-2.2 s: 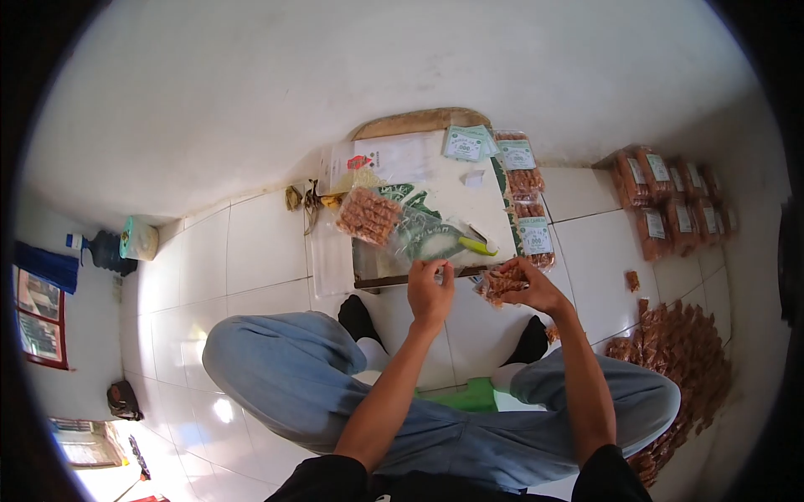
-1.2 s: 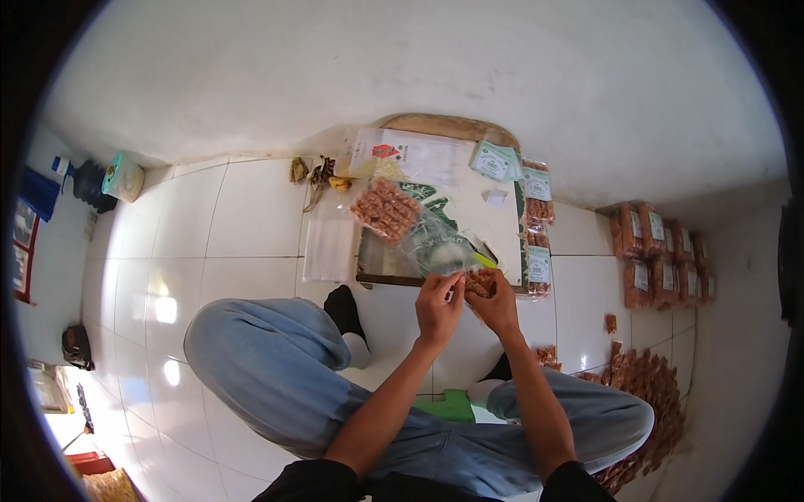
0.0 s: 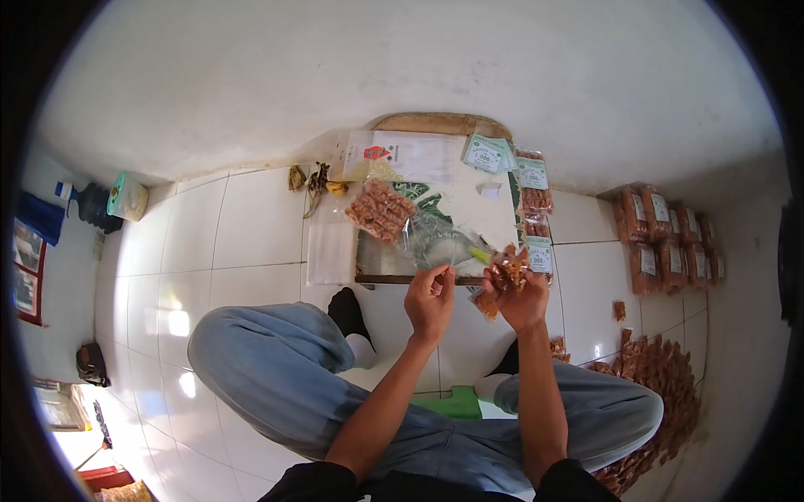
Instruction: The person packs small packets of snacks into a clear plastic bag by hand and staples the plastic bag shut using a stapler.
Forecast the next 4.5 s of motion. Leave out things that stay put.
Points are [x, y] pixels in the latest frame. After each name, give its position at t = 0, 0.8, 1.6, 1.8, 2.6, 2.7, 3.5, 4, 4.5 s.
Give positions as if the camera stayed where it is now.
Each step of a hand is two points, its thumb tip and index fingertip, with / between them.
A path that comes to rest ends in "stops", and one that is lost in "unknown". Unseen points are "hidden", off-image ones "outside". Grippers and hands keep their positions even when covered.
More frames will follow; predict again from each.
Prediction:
handful of small snack packets: [506, 269] [474, 279] [475, 288] [476, 278] [414, 255] [413, 252] [410, 266] [412, 270] [417, 269]
left hand: [453, 271]/[446, 267] [454, 275]/[449, 272] [450, 274]/[445, 272] [455, 279]/[450, 277] [472, 298]/[470, 295] [454, 279]/[450, 269] [402, 242]/[391, 215] [414, 249]/[392, 213] [418, 252]/[391, 215]
right hand: [527, 272]/[508, 251] [473, 294]/[472, 267] [477, 306]/[475, 277] [466, 291]/[474, 264] [419, 273]/[422, 238] [415, 275]/[421, 237] [423, 285]/[414, 255] [423, 288]/[420, 251] [416, 281]/[423, 248]

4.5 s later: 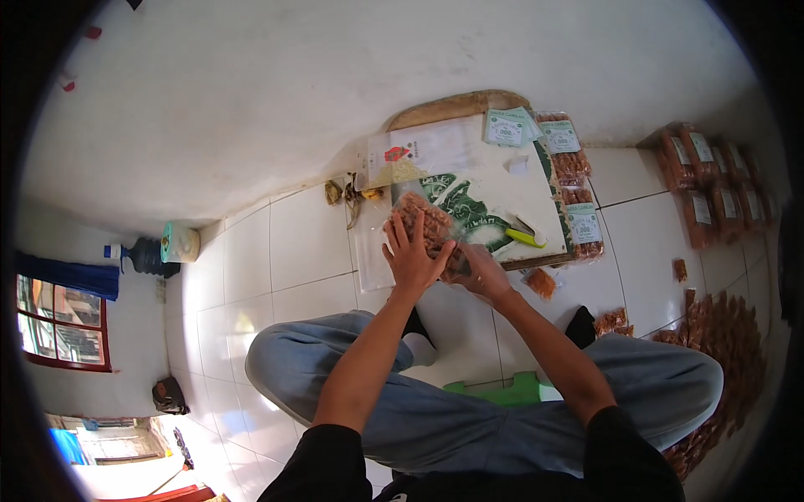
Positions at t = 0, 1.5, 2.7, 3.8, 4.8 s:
right hand: [458, 275]/[457, 241] [474, 270]/[474, 237] [620, 299]/[614, 305] [608, 327]/[601, 310] [597, 310]/[612, 305]

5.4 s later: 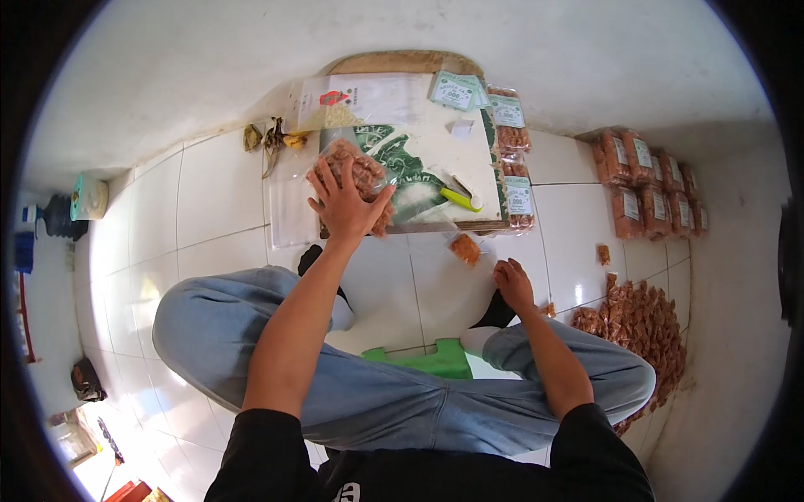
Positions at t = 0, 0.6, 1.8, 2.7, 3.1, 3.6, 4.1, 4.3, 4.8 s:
handful of small snack packets: [501, 276] [500, 267] [425, 217] [431, 215] [433, 214] [427, 211] [436, 207] [439, 206] [443, 214]
left hand: [391, 193]/[349, 160] [392, 192]/[349, 159] [395, 192]/[348, 159] [447, 221]/[433, 213] [437, 228]/[432, 218] [425, 224]/[418, 217] [454, 230]/[451, 223] [454, 231]/[452, 226] [415, 189]/[412, 182]
right hand: [497, 273]/[501, 256] [496, 269]/[503, 253] [415, 226]/[435, 196] [422, 223]/[425, 203] [428, 221]/[432, 202] [425, 223]/[432, 198] [430, 235]/[431, 225] [438, 227]/[438, 217] [435, 221]/[451, 199]

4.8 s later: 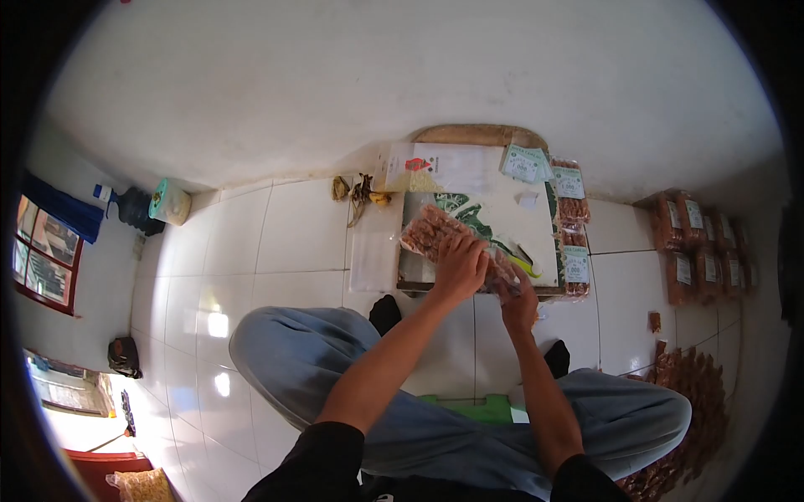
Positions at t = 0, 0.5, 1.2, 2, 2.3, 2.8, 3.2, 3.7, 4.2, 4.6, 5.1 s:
handful of small snack packets: [505, 277] [506, 273] [505, 268] [503, 271] [501, 268] [489, 256] stops
left hand: [483, 253]/[481, 247] [488, 264]/[483, 248] [491, 274]/[480, 248] [490, 280]/[488, 253] [493, 282]/[497, 246] [527, 289]/[528, 266] [512, 281]/[505, 270] [472, 261]/[468, 252] [474, 268]/[469, 260] [485, 272]/[475, 235] [489, 279]/[487, 238]
right hand: [499, 284]/[513, 265] [501, 277]/[518, 263] [499, 277]/[515, 259] [502, 276]/[515, 263] [497, 275]/[511, 263] [496, 279]/[505, 266] [497, 278]/[503, 268] [492, 276]/[500, 267] [497, 274]/[500, 263] [499, 264]/[503, 257] [489, 268]/[489, 266]

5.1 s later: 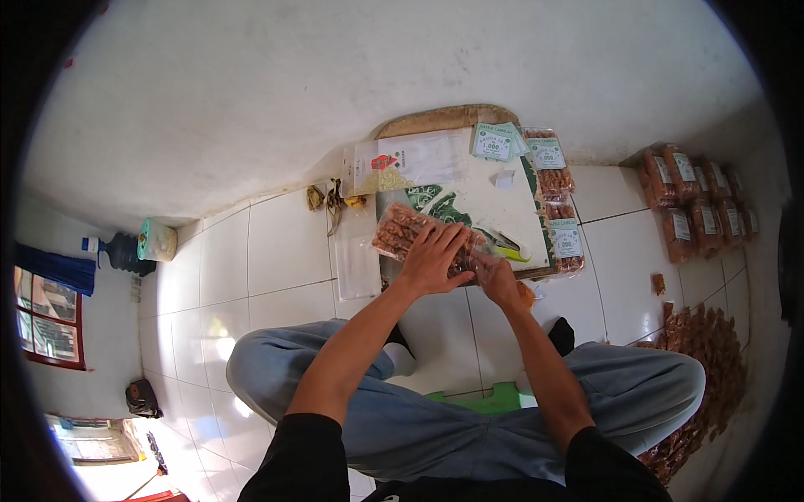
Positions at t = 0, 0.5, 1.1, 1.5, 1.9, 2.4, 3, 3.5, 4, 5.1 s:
clear plastic bag of snack packets: [428, 241] [428, 241] [429, 241] [422, 243] [420, 248] [418, 252] stops
left hand: [472, 272]/[464, 229] [472, 262]/[442, 213] [471, 253]/[460, 225] [476, 240]/[475, 237] [486, 248]/[484, 244] [503, 271]/[493, 265] [498, 275]/[497, 268] [430, 263]/[418, 234] [439, 304]/[427, 240] unknown
right hand: [473, 259]/[472, 257] [482, 250]/[484, 244] [476, 260]/[473, 249] [478, 263]/[471, 245] [471, 264]/[466, 254] [477, 275]/[477, 269] [476, 266]/[475, 261] [461, 271]/[459, 267] [455, 285]/[449, 277] [454, 288]/[452, 276]

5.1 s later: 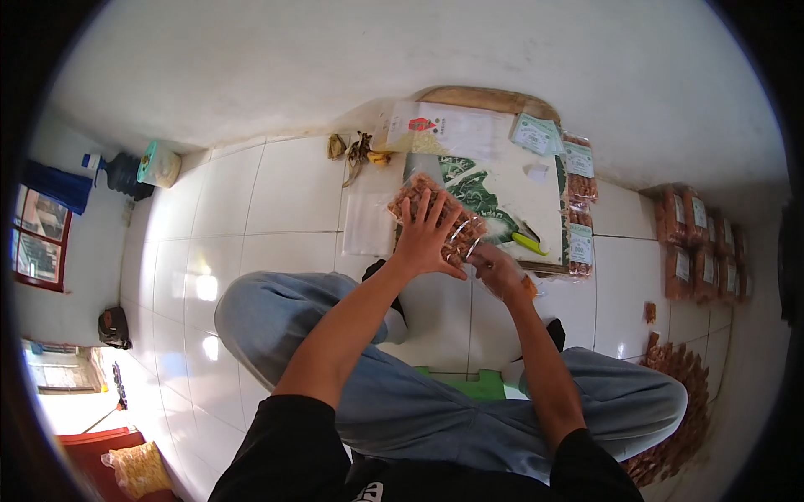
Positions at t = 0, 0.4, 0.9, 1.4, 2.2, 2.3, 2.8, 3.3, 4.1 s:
right hand: [468, 264]/[469, 252] [471, 256]/[469, 248] [474, 249]/[472, 237] [477, 253]/[478, 245] [467, 268]/[468, 247] [463, 266]/[469, 240] [468, 267]/[475, 247] [486, 241]/[487, 232] [484, 231]/[481, 239]

